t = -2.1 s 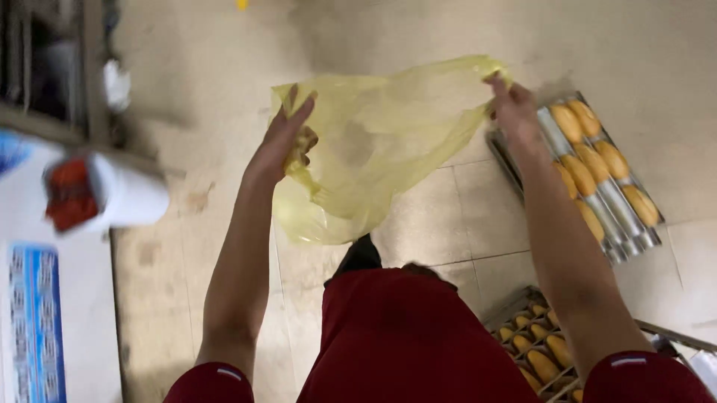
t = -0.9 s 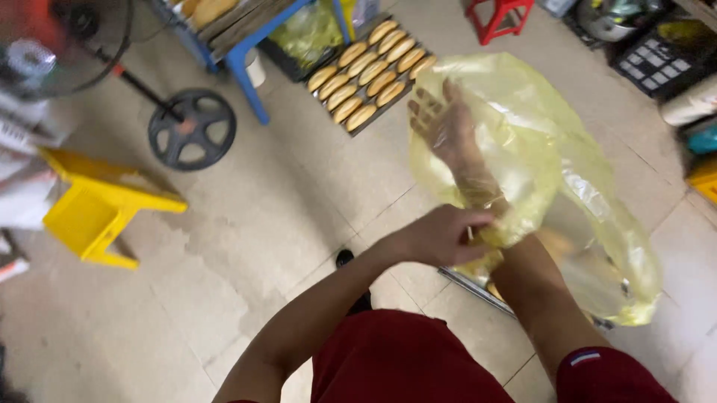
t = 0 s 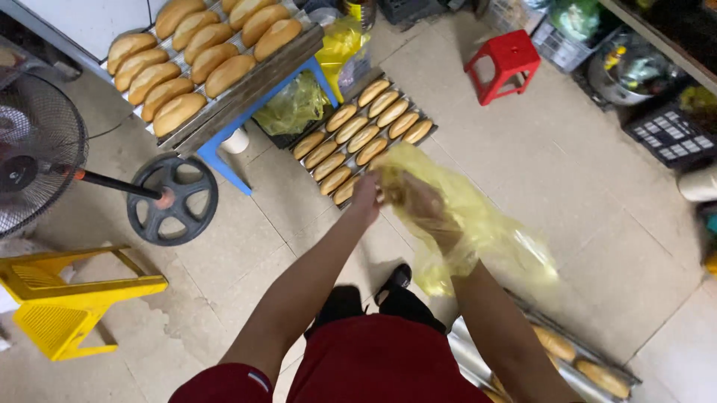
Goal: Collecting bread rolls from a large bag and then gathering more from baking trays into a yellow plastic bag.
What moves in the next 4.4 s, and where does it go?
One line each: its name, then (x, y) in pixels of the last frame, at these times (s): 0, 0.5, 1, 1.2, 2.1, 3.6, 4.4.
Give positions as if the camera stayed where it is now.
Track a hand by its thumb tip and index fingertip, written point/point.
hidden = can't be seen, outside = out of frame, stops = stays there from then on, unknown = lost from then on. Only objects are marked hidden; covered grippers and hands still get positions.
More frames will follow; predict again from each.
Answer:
yellow plastic bag: (459, 218) (413, 136) (449, 3) outside (362, 78) (375, 7) outside
left hand: (379, 172)/(382, 170) (347, 66)/(348, 59) outside outside (380, 74)/(376, 81) (378, 49)/(382, 57) outside
right hand: (436, 188)/(420, 171) (466, 128)/(452, 136) outside outside (403, 34)/(393, 28) outside outside

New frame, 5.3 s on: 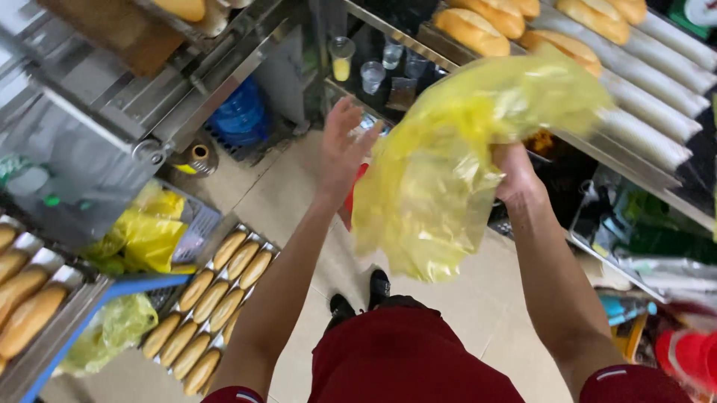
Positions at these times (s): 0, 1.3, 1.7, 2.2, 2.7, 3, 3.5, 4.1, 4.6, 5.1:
yellow plastic bag: (459, 157) (446, 143) (453, 175) (423, 97) (427, 92) (359, 91) (319, 205) outside outside outside
left hand: (374, 132)/(346, 101) (420, 68)/(422, 70) (442, 137)/(435, 144) (294, 85)/(302, 84) (392, 30)/(371, 34) (389, 75)/(364, 67) (309, 269)/(283, 279) outside outside outside
right hand: (493, 116)/(465, 118) (491, 144)/(479, 133) (455, 131)/(438, 122) (540, 125)/(534, 124) (458, 113)/(452, 96) (430, 102)/(455, 36) (298, 184)/(291, 194) outside outside outside

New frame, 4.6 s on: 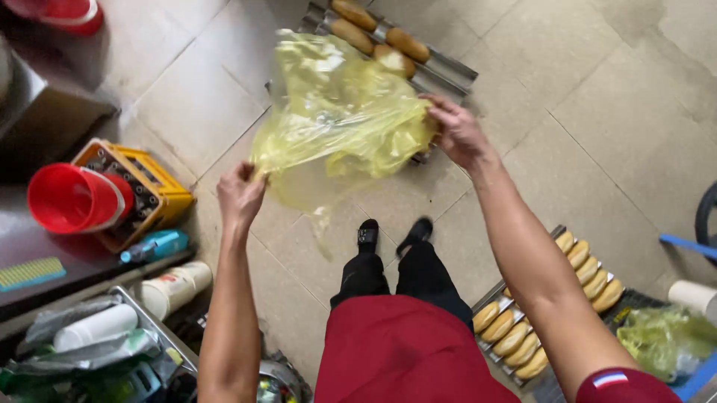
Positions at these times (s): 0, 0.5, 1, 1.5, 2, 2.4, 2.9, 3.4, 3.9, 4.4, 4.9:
yellow plastic bag: (342, 123) (298, 154) (300, 159) (274, 185) (247, 258) outside outside outside outside outside outside
bread roll: (407, 143) (407, 143) (400, 141) (355, 138) (257, 257) (247, 305) outside outside hidden hidden hidden
left hand: (268, 172)/(258, 167) (294, 179)/(300, 176) (295, 189)/(286, 191) (250, 200)/(250, 201) (211, 302)/(207, 302) outside outside outside outside outside outside
right hand: (433, 108)/(422, 98) (409, 141)/(414, 137) (401, 152)/(415, 139) (362, 145)/(365, 136) (268, 266)/(244, 243) (245, 324)/(195, 312) outside outside outside outside outside

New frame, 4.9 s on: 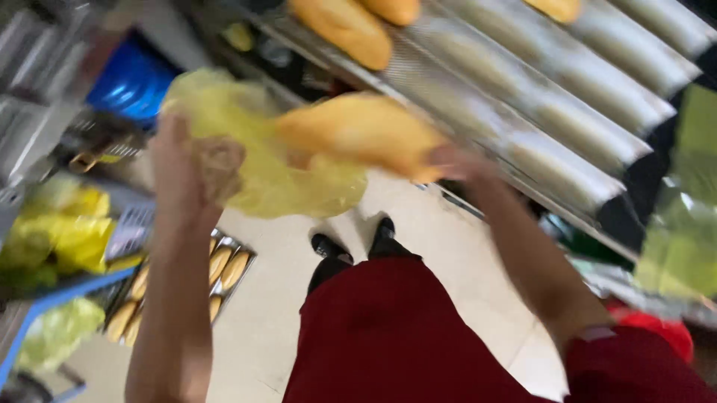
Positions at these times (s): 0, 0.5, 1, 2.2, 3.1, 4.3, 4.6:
yellow plastic bag: (258, 151) (173, 159) (113, 195) (148, 77) (166, 96) (153, 87) (170, 69)
pair of bread rolls: (364, 137) (269, 169) hidden hidden hidden hidden hidden
bread roll: (342, 30) (342, 30) (333, 19) (230, 116) hidden hidden hidden
pair of bread rolls: (390, 7) (390, 7) (390, 7) (390, 7) outside (249, 128) hidden
pair of bread rolls: (555, 7) (555, 7) (555, 7) (555, 7) (555, 7) (555, 7) outside
left hand: (177, 109)/(214, 109) outside/(44, 106) outside outside outside outside/(14, 24) outside
right hand: (427, 158)/(413, 146) (293, 176)/(285, 152) (341, 57)/(379, 13) (279, 115)/(261, 84) outside (296, 103)/(280, 76) outside

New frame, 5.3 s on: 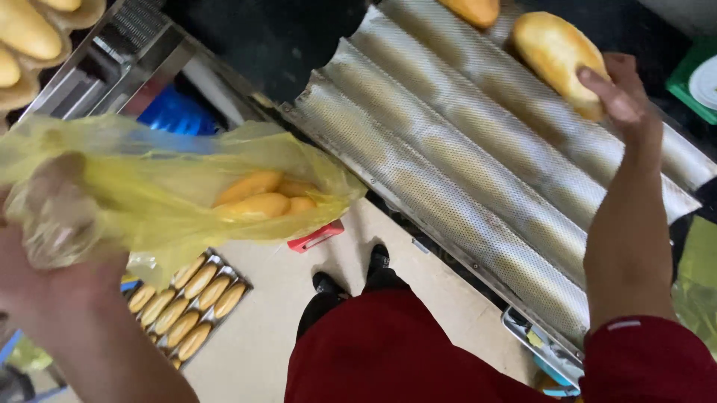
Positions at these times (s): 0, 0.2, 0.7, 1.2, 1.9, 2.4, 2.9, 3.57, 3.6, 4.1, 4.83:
yellow plastic bag: (190, 185) (200, 195) (230, 190) (206, 216) (188, 258) (227, 271) (275, 237) (238, 288) (242, 284) (273, 261) (278, 261)
pair of bread rolls: (562, 62) (552, 79) (262, 211) hidden hidden hidden hidden hidden hidden hidden hidden
bread roll: (473, 10) (473, 10) (473, 10) outside (172, 295) hidden hidden hidden hidden hidden hidden
left hand: (14, 184)/(32, 161) (14, 194)/(38, 161) (59, 200)/(79, 176) (28, 243)/(56, 206) outside outside (129, 388)/(126, 382) (198, 298)/(200, 294) (198, 295)/(201, 293) (230, 270)/(237, 268) (211, 200)/(225, 199)
right hand: (585, 71)/(594, 60) (571, 91)/(581, 79) (287, 208)/(280, 189) (460, 11)/outside (231, 273)/(200, 223) (255, 248)/(251, 239) (158, 242)/(137, 242) (165, 324)/(134, 321) (168, 315)/(138, 309) (268, 235)/(269, 224) outside

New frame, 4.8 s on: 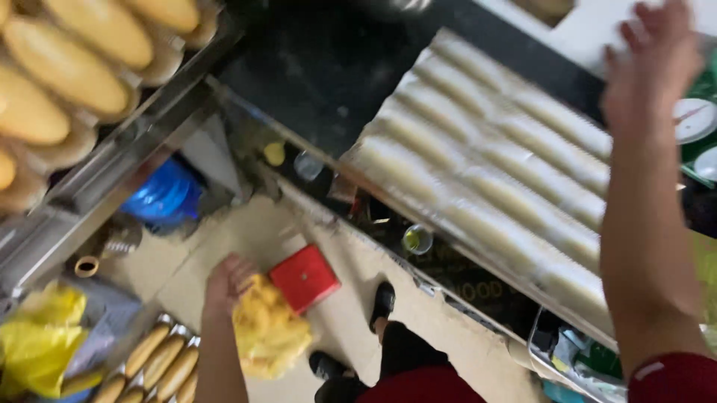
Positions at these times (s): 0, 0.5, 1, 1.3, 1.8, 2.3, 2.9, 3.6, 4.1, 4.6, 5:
yellow plastic bag: (269, 328) (263, 319) (263, 319) (263, 319) (263, 319) (263, 319) (263, 319) (263, 319) (254, 334) (255, 334) (239, 372)
metal baking tray of bread rolls: hidden outside outside outside (557, 47) (602, 211) (538, 179) stops
bread roll: hidden hidden outside outside outside outside outside hidden hidden hidden (421, 156)
left hand: (226, 259)/(237, 256) outside outside outside outside (499, 261)/(506, 257) (460, 233)/(440, 249) (239, 351)/(248, 347) (230, 344)/(207, 367) (235, 351)/(233, 345) (182, 365)/(196, 366)
right hand: (670, 13)/(652, 5) outside outside outside outside outside (703, 247)/(696, 243) unknown

